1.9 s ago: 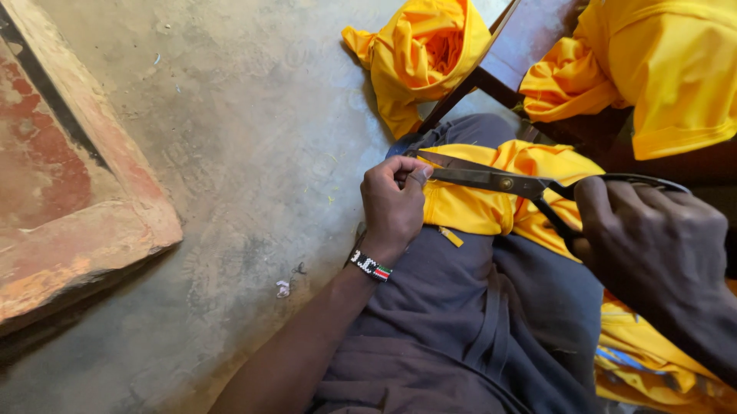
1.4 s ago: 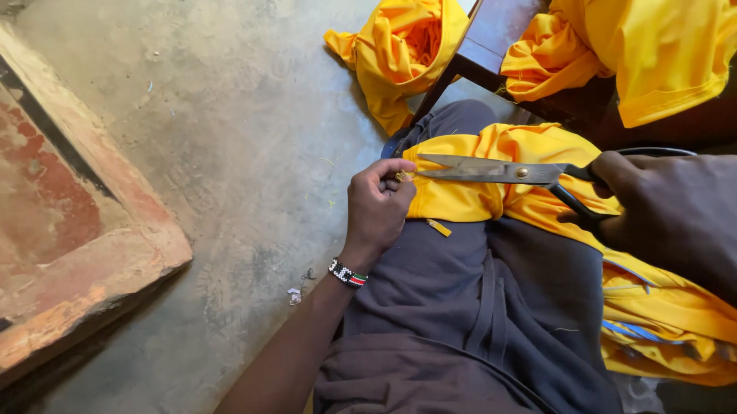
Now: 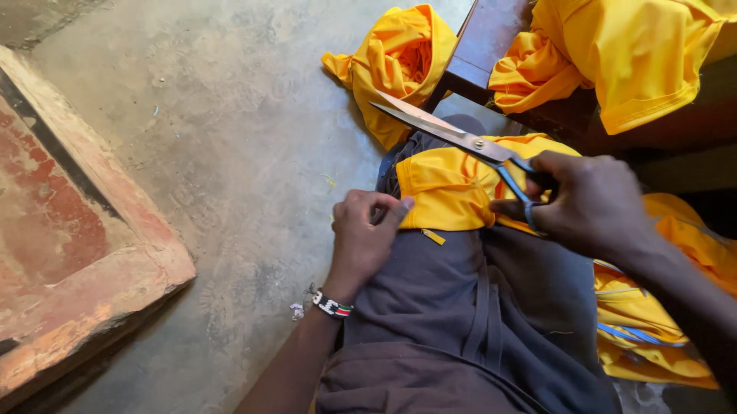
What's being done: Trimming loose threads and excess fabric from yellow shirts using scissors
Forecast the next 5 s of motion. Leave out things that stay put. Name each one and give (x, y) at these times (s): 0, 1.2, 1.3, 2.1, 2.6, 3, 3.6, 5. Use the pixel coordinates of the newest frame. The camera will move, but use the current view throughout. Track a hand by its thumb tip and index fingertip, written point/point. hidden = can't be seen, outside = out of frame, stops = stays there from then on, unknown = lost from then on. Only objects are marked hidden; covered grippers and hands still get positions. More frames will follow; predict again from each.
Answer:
large black-handled scissors: (479, 145) (502, 105) (498, 104) (479, 113) (481, 103) (478, 126) (475, 134) (526, 188)
yellow shirt with blue stripes: (489, 186) (507, 180) (506, 181) (506, 179) (500, 185) (507, 182) (505, 184) (511, 197)
left hand: (409, 205)/(394, 213) (444, 178)/(454, 157) (449, 171)/(450, 163) (466, 175)/(458, 144) (405, 118)/(384, 116) (441, 185)/(448, 163) (439, 166)/(439, 168) (424, 170)/(429, 168)
right hand: (501, 210)/(546, 200) (477, 167)/(496, 171) (475, 171)/(496, 174) (462, 177)/(480, 173) (473, 173)/(491, 172) (474, 191)/(493, 192) (484, 194)/(505, 189) (601, 228)/(618, 211)

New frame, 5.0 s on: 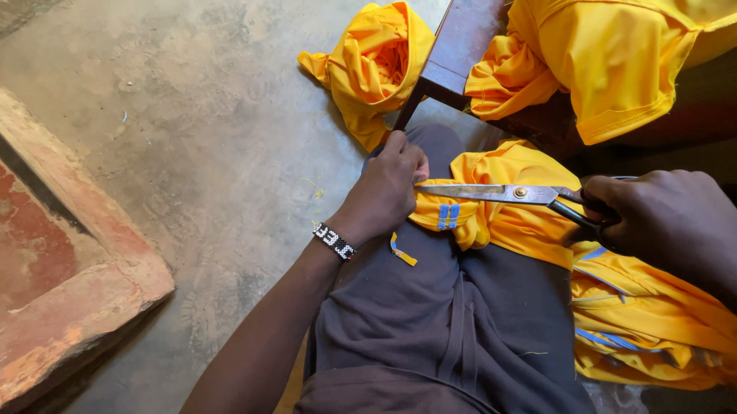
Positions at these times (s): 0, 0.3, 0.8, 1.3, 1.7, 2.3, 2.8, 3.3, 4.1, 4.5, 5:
large black-handled scissors: (519, 193) (513, 148) (531, 113) (611, 150) (583, 219) (576, 236) (556, 222) (544, 216) (552, 230) (537, 223) (536, 224)
yellow shirt with blue stripes: (504, 207) (509, 204) (505, 204) (542, 225) (554, 213) (542, 208) (538, 189) (531, 190) (535, 190) (529, 188) (528, 188)
left hand: (413, 179)/(418, 177) (347, 126)/(339, 169) (456, 182)/(470, 186) (568, 178)/(554, 194) (528, 210)/(527, 180) (531, 197)/(517, 141) (516, 195)/(500, 128) (511, 206)/(498, 138) (501, 181)/(493, 133) (496, 203)/(487, 141) (498, 201)/(477, 130)
right hand: (597, 237)/(615, 219) (525, 218)/(576, 214) (493, 188)/(523, 185) (538, 244)/(582, 255) (568, 285)/(604, 291) (562, 303)/(602, 301) (547, 292)/(590, 287) (531, 290)/(577, 273) (541, 307)/(599, 300) (529, 302)/(579, 287) (528, 307)/(585, 291)

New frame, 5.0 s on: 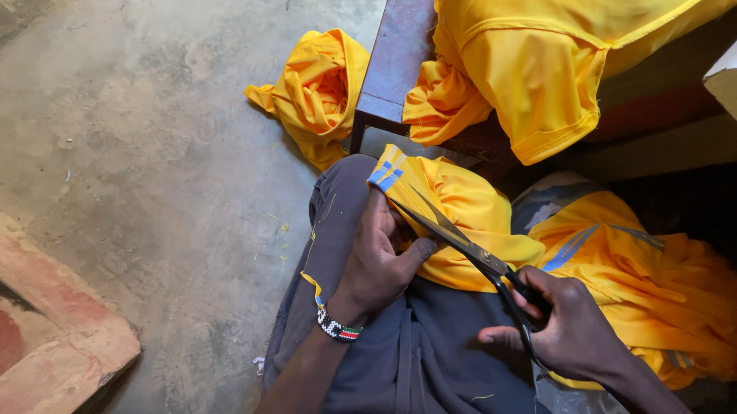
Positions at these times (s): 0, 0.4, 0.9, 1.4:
left hand: (434, 245)/(405, 174) (430, 243)/(417, 184) (419, 217)/(418, 181) (433, 242)/(417, 183)

